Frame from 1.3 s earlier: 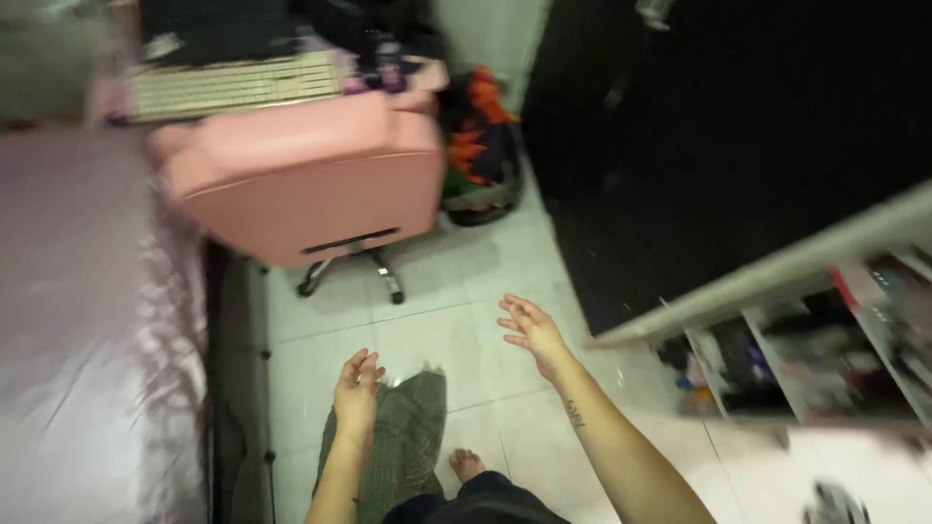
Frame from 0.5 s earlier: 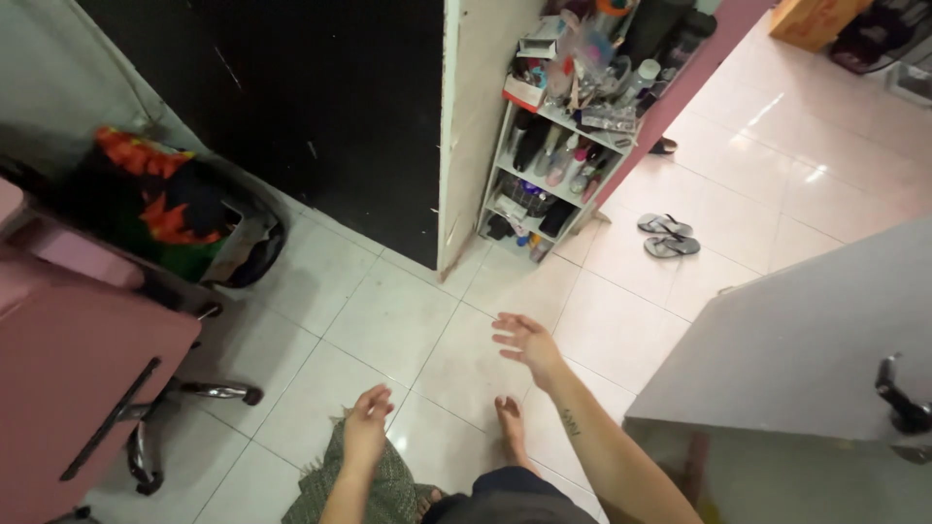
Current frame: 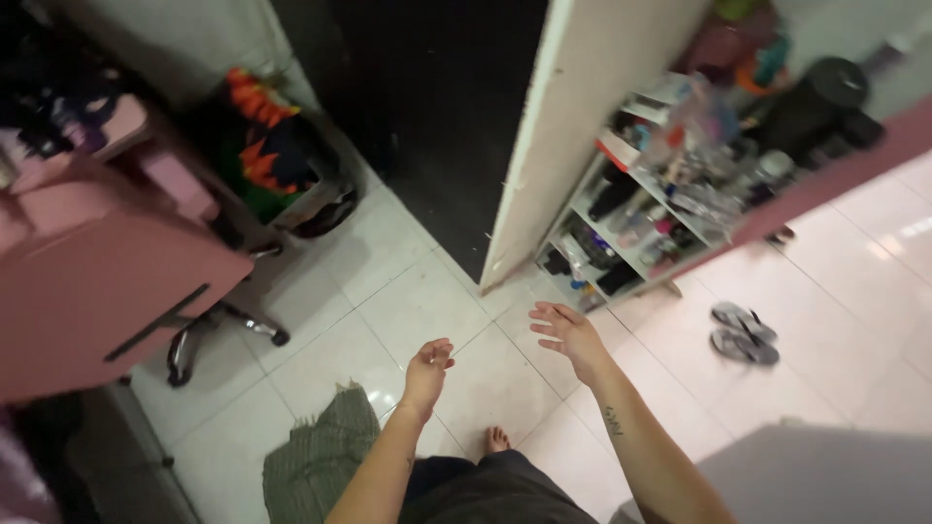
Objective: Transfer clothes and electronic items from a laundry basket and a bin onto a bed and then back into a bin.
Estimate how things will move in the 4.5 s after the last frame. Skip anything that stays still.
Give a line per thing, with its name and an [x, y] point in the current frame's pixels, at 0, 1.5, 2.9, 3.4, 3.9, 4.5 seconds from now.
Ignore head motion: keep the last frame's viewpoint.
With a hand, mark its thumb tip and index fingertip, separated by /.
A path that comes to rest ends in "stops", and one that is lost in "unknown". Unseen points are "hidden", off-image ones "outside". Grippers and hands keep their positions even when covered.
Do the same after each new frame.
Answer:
gray fabric storage bin: [280, 175] [280, 175] hidden hidden hidden [381, 354]
black mesh laundry basket: hidden hidden [353, 197] [358, 194] [404, 207] [414, 229]
left hand: [447, 348]/[450, 343] [397, 290]/[396, 307] unknown
right hand: [549, 312]/[539, 307] [430, 245]/[428, 239] [374, 191]/[374, 181] [399, 208]/[405, 207] [426, 234]/[436, 237] [424, 254]/[432, 258]

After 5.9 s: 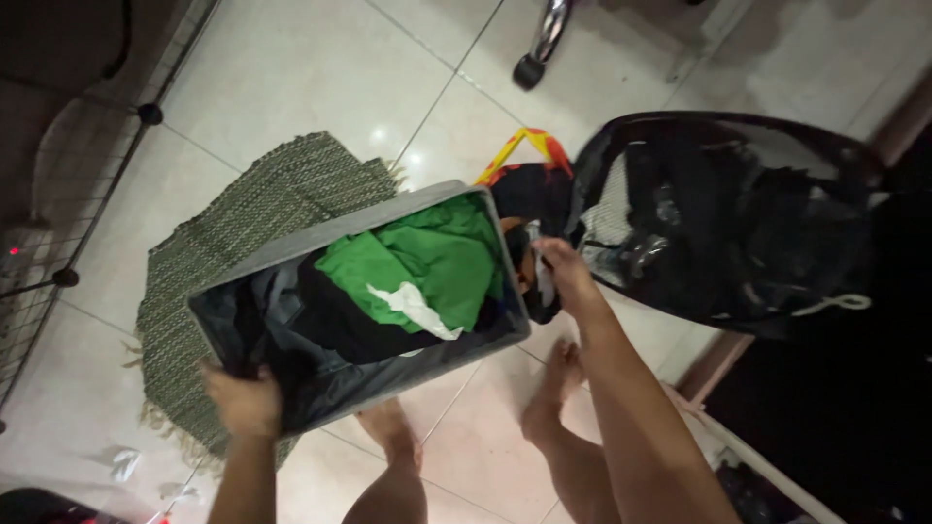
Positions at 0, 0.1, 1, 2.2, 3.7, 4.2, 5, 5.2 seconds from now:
gray fabric storage bin: [361, 309] [361, 352] stops
black mesh laundry basket: [725, 221] [725, 221] [725, 221] [725, 221] [725, 253] [693, 272] outside outside
black shorts with orange flame print: [529, 189] [529, 189] [529, 189] [403, 313] [331, 346] stops
left hand: [264, 367]/[210, 355] [279, 356]/[209, 347] [415, 306]/[404, 277] [492, 392]/[465, 349] [688, 331]/[694, 317] [619, 350]/[635, 335] outside outside
right hand: [544, 244]/[535, 246] [536, 247]/[523, 250] [566, 248]/[562, 206] [500, 390]/[463, 314] [799, 321]/[793, 311] [779, 337]/[771, 333] outside outside

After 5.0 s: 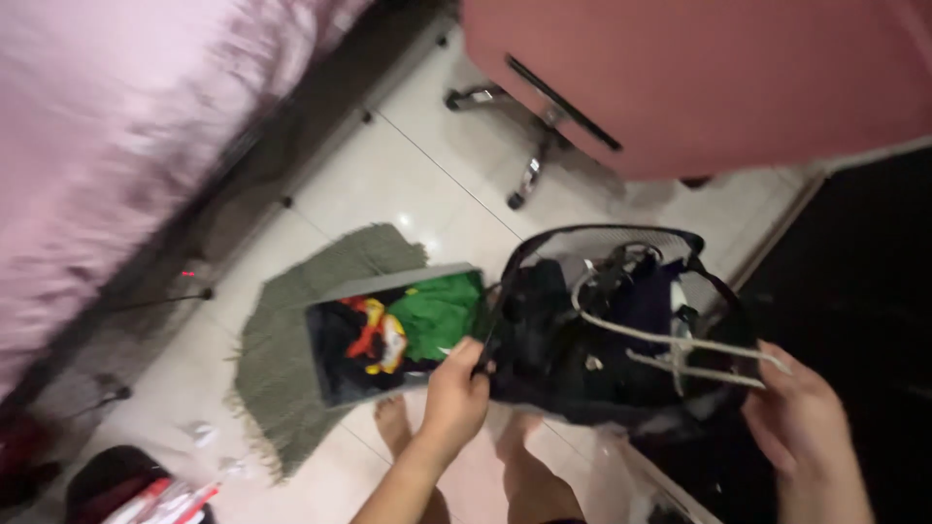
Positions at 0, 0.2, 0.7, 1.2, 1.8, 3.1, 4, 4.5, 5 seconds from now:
gray fabric storage bin: [396, 332] [396, 332] [396, 332] [396, 332] [396, 332] [396, 332] [396, 332] [374, 301] [382, 294]
black mesh laundry basket: [619, 332] [577, 321] [208, 280] outside [48, 119] outside [19, 41] stops
left hand: [477, 375]/[486, 361] [390, 408]/[397, 383] outside unknown
right hand: [765, 354]/[748, 340] [737, 354]/[719, 340] [233, 190]/[196, 188] outside [5, 31]/outside outside/[32, 26] [297, 158]/[296, 157] [457, 310]/[457, 311] [463, 284]/[475, 287]

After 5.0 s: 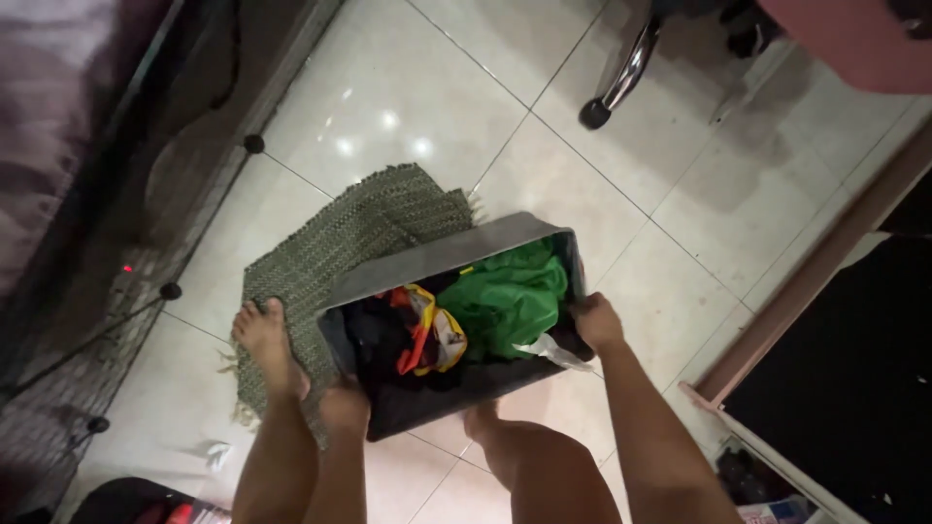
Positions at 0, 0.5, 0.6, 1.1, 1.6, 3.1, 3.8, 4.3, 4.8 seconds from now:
gray fabric storage bin: [456, 323] [514, 350] [519, 343] outside outside hidden hidden hidden hidden
left hand: [353, 377]/[349, 384] [304, 363]/[296, 359] [224, 369]/[218, 349] unknown
right hand: [571, 306]/[584, 304] [668, 365]/[667, 358] [684, 389]/[678, 373] [717, 42]/[644, 55] outside unknown

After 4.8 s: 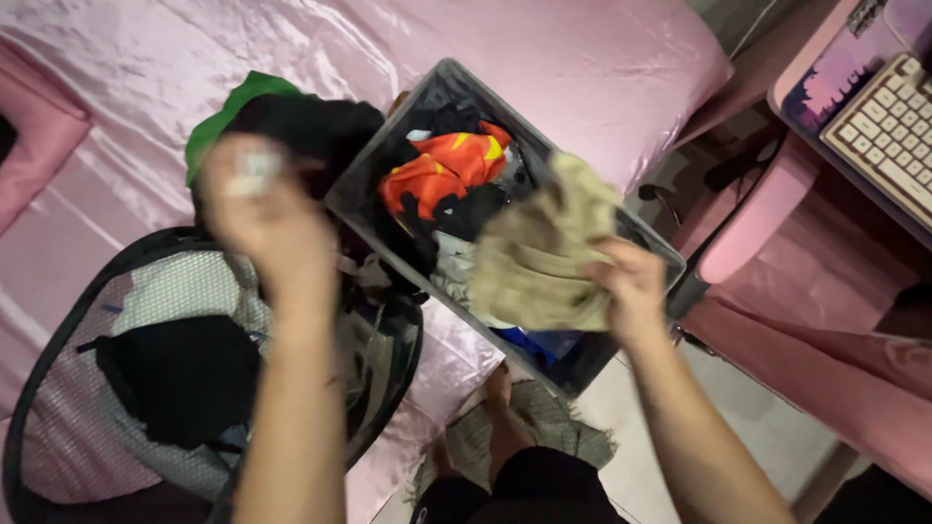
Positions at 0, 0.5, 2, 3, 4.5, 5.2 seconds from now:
black shorts with orange flame print: [441, 172] [428, 157] [273, 164] stops
khaki shorts: [550, 255] [395, 264] stops
small white fabric strip: [255, 170] [152, 224] [355, 276] [423, 268] [487, 291] [156, 353]
cream white garment: [459, 269] [459, 269] [481, 265] [682, 273] [766, 272] [766, 272]
blue fleece cloth: [539, 345] [539, 345] [539, 345] [539, 345] [542, 289] [270, 274]
frosted plastic bag with dark item: hidden [569, 259] [569, 259] [569, 259] [575, 223] [542, 295]
left hand: [264, 171]/[269, 159] [200, 224]/[118, 180] [380, 275]/[331, 228] [475, 262]/[468, 237] [506, 292]/[498, 256] [183, 339]/[149, 338]
right hand: [598, 270]/[590, 253] [388, 193]/[386, 180] [483, 268]/[476, 262] [727, 245]/[709, 226] [578, 254]/[562, 260] [547, 271]/[570, 265]

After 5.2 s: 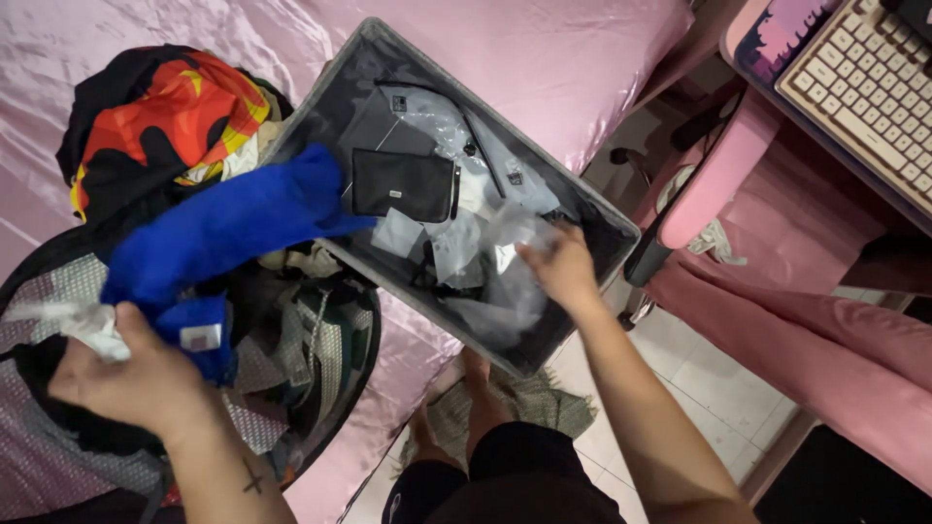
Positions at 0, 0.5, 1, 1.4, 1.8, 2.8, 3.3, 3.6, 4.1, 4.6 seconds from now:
small white fabric strip: [87, 327] [329, 250] [393, 196] [351, 193] [263, 216] [192, 245] stops
blue fleece cloth: [218, 247] [214, 250] [214, 250] [214, 250] [230, 243] [174, 301] stops
frosted plastic bag with dark item: [513, 269] [471, 278] [524, 254] [617, 229] [635, 237] [605, 282] [592, 271] [577, 245] [561, 233] [561, 233]
black-framed glasses: hidden hidden hidden [452, 254] [452, 254] [459, 242] [463, 237] [456, 226] [399, 245] [375, 234]
clear bag of black cables: hidden [509, 264] [509, 264] [509, 264] [509, 264] [509, 264] [509, 264] [509, 264] [479, 262] [491, 263]
left hand: [134, 316]/[98, 314] [327, 284]/[311, 265] [416, 219]/[398, 220] [362, 203]/[383, 203] [260, 229]/[247, 224] [457, 266]/[443, 256] [473, 229]/[475, 224] [471, 221]/[467, 217] [409, 232]/[415, 221] [388, 233]/[396, 225]
right hand: [521, 245]/[547, 240] [480, 278]/[497, 249] [573, 230]/[573, 219] [676, 214]/[673, 217] [697, 222]/[693, 207] [654, 260]/[650, 241] [636, 252]/[635, 227] [611, 249]/[628, 198] [479, 280]/[495, 258] [509, 258]/[498, 242]

